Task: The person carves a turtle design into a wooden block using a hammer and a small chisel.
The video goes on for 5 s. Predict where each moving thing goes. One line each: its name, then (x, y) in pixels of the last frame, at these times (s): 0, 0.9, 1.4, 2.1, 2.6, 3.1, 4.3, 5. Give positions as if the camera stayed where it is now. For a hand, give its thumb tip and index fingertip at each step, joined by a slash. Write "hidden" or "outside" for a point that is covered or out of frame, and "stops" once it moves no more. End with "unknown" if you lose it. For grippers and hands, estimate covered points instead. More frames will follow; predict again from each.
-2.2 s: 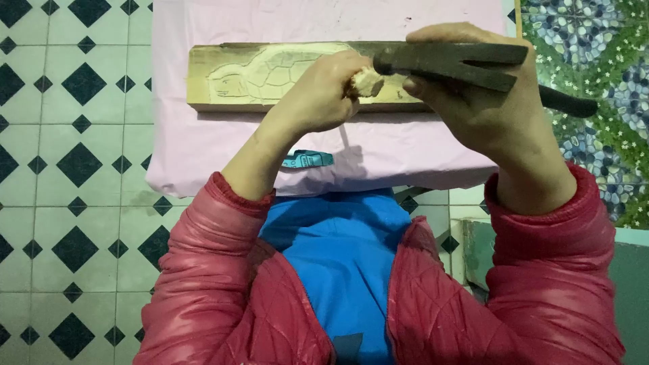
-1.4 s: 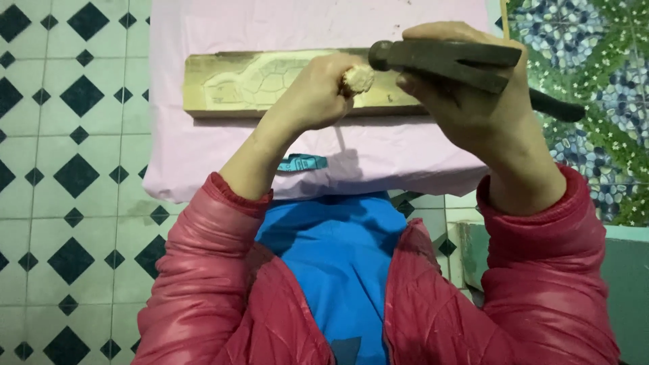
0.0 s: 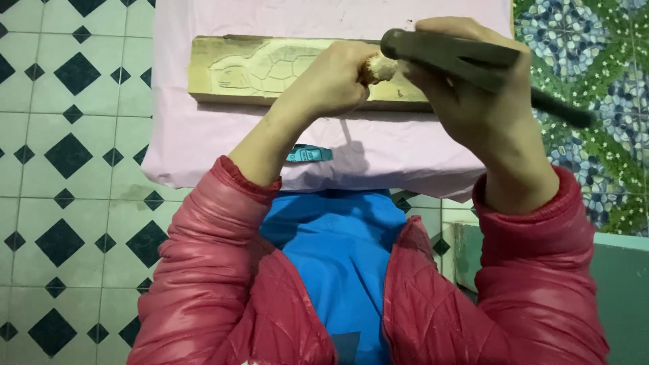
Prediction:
claw hammer with black handle: (458, 57) (456, 59) (453, 58) (441, 54) (416, 62) (406, 63) (398, 70) (385, 61)
small chisel with wooden handle: (375, 69) (372, 65) (364, 62) (361, 64) (342, 59) (342, 64) (326, 64) (324, 64)
left hand: (353, 84)/(363, 80) (352, 80)/(370, 76) (354, 73)/(354, 78) (344, 76)/(350, 80) (346, 72)/(348, 76) (343, 74)/(345, 81) (322, 78)/(328, 77) (333, 75)/(327, 81)
right hand: (403, 66)/(422, 26) (402, 65)/(412, 37) (398, 68)/(415, 34) (387, 63)/(386, 40) (370, 72)/(378, 44) (362, 79)/(365, 55) (350, 83)/(356, 53) (342, 76)/(335, 56)

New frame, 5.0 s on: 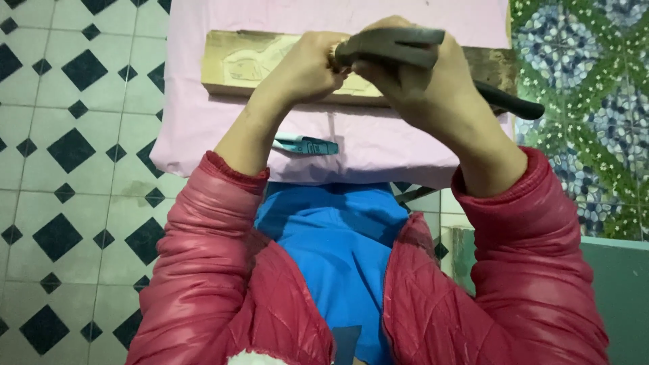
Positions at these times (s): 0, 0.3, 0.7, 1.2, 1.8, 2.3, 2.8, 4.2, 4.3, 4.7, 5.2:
claw hammer with black handle: (398, 47) (396, 46) (396, 45) (395, 44) (363, 45) (375, 43) (367, 50) (493, 122) (496, 116) (504, 103) (514, 89)
small chisel with wooden handle: (336, 56) (332, 54) (334, 64) (320, 59) (310, 69) (308, 65) (309, 66) (411, 88) (411, 88) (408, 76) (408, 73)
left hand: (343, 67)/(338, 72) (329, 69)/(331, 71) (338, 69)/(332, 69) (324, 73)/(325, 76) (316, 77)/(313, 77) (315, 67)/(307, 71) (318, 70)/(315, 69) (445, 114)/(430, 92) (445, 114)/(430, 91) (443, 93)/(413, 84) (444, 86)/(415, 81)
right hand: (356, 61)/(350, 41) (353, 60)/(359, 33) (351, 57)/(358, 29) (351, 60)/(356, 31) (327, 63)/(331, 39) (328, 60)/(334, 29) (325, 68)/(325, 50) (469, 124)/(469, 108) (472, 118)/(471, 102) (482, 113)/(490, 82) (491, 99)/(496, 73)

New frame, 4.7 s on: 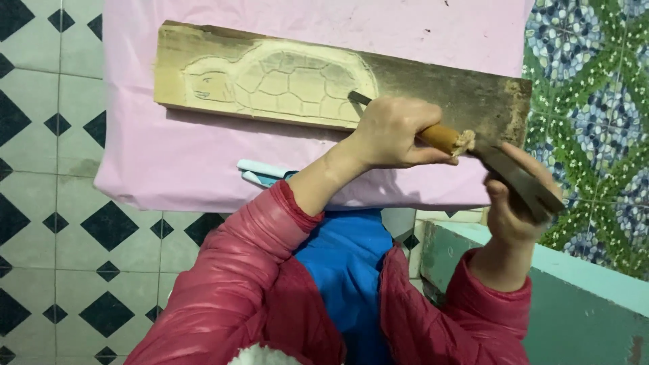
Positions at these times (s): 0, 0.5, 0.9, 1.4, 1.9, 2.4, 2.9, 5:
claw hammer with black handle: (519, 180) (533, 169) (554, 178) (528, 174) (542, 139) (571, 89) (555, 7) hidden
small chisel with wooden handle: (418, 128) (418, 123) (422, 123) (419, 120) (395, 7) (432, 8) (442, 26) (430, 31)
left hand: (455, 162)/(421, 135) (458, 152)/(424, 130) (460, 162)/(422, 131) (460, 152)/(428, 133) (420, 15)/(415, 16) (431, 18)/(425, 29) (438, 34)/(434, 44) (429, 51)/(430, 46)
right hand: (493, 187)/(508, 148) (506, 177)/(517, 138) (539, 191)/(534, 146) (501, 180)/(506, 145) (521, 148)/(520, 110) (539, 105)/(540, 63) outside/(503, 3) unknown

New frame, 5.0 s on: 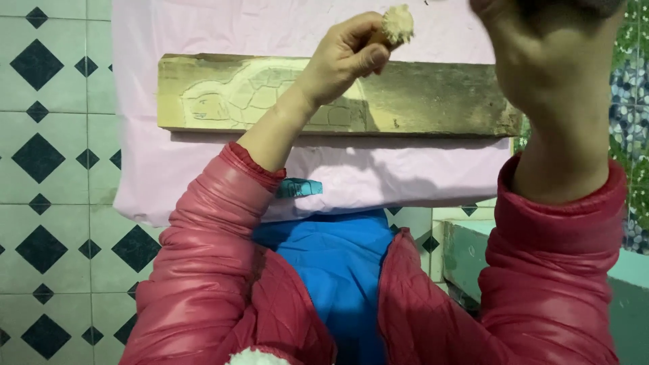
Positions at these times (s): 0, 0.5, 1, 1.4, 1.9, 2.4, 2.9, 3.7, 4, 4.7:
claw hammer with black handle: hidden hidden (510, 12) (481, 129) (452, 149) (461, 119) (432, 28) (412, 35) (388, 41) (384, 44)
small chisel with wooden handle: (385, 34) (381, 34) (382, 35) (223, 41) (314, 36) (330, 30) (329, 32) (322, 40) (307, 40) (321, 50)
left hand: (385, 52)/(391, 48) (391, 52)/(390, 35) (396, 54)/(391, 36) outside/(207, 25) (307, 33)/(302, 56) (324, 30)/(326, 45) (319, 36)/(347, 41) (310, 43)/(339, 48) (290, 47)/(333, 46) (302, 50)/(326, 66)

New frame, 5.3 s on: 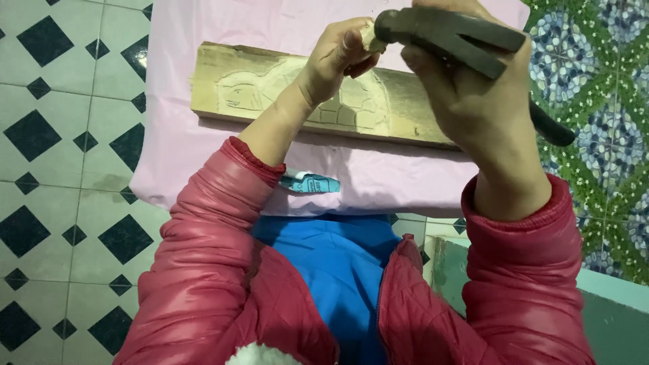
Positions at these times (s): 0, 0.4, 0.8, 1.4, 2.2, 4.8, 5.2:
claw hammer with black handle: (454, 35) (452, 33) (443, 42) (423, 44) (419, 30) (420, 39) (466, 163)
small chisel with wooden handle: (367, 42) (368, 47) (354, 44) (347, 42) (349, 47) (348, 54) (285, 86)
left hand: (356, 34)/(373, 58) (357, 42)/(367, 64) (346, 36)/(358, 63) (341, 29)/(336, 63) (337, 33)/(335, 61) (352, 48)/(354, 61) (301, 97)/(300, 78)
right hand: (405, 39)/(411, 14) (408, 35)/(419, 35) (396, 47)/(389, 31) (381, 53)/(383, 27) (368, 32)/(363, 22) (373, 40)/(371, 33) (439, 171)/(440, 149)

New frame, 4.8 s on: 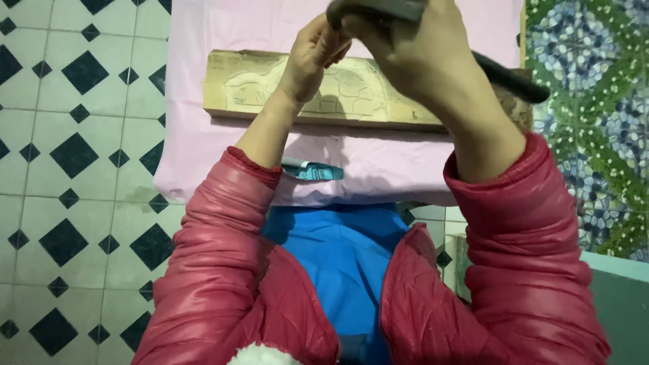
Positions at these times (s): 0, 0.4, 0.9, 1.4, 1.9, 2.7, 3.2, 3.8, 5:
claw hammer with black handle: (390, 10) (460, 135) (438, 165) (439, 130) (457, 128) (455, 123) (446, 130) (461, 86) (398, 38)
small chisel with wooden handle: (334, 40) (281, 75) (349, 132) (349, 121) (349, 114) (350, 109) (344, 115) (294, 53) (318, 64)
left hand: (334, 30)/(343, 47) (296, 84)/(294, 67) (364, 146)/(372, 136) (365, 133)/(373, 125) (366, 120)/(376, 112) (367, 117)/(371, 102) (363, 122)/(366, 107) (297, 63)/(304, 30) (314, 80)/(329, 49)
right hand: (347, 15)/(346, 10) (434, 145)/(434, 125) (405, 169)/(415, 144) (409, 138)/(419, 108) (424, 144)/(434, 115) (422, 137)/(432, 104) (415, 144)/(421, 118) (431, 108)/(442, 72) (356, 48)/(364, 3)

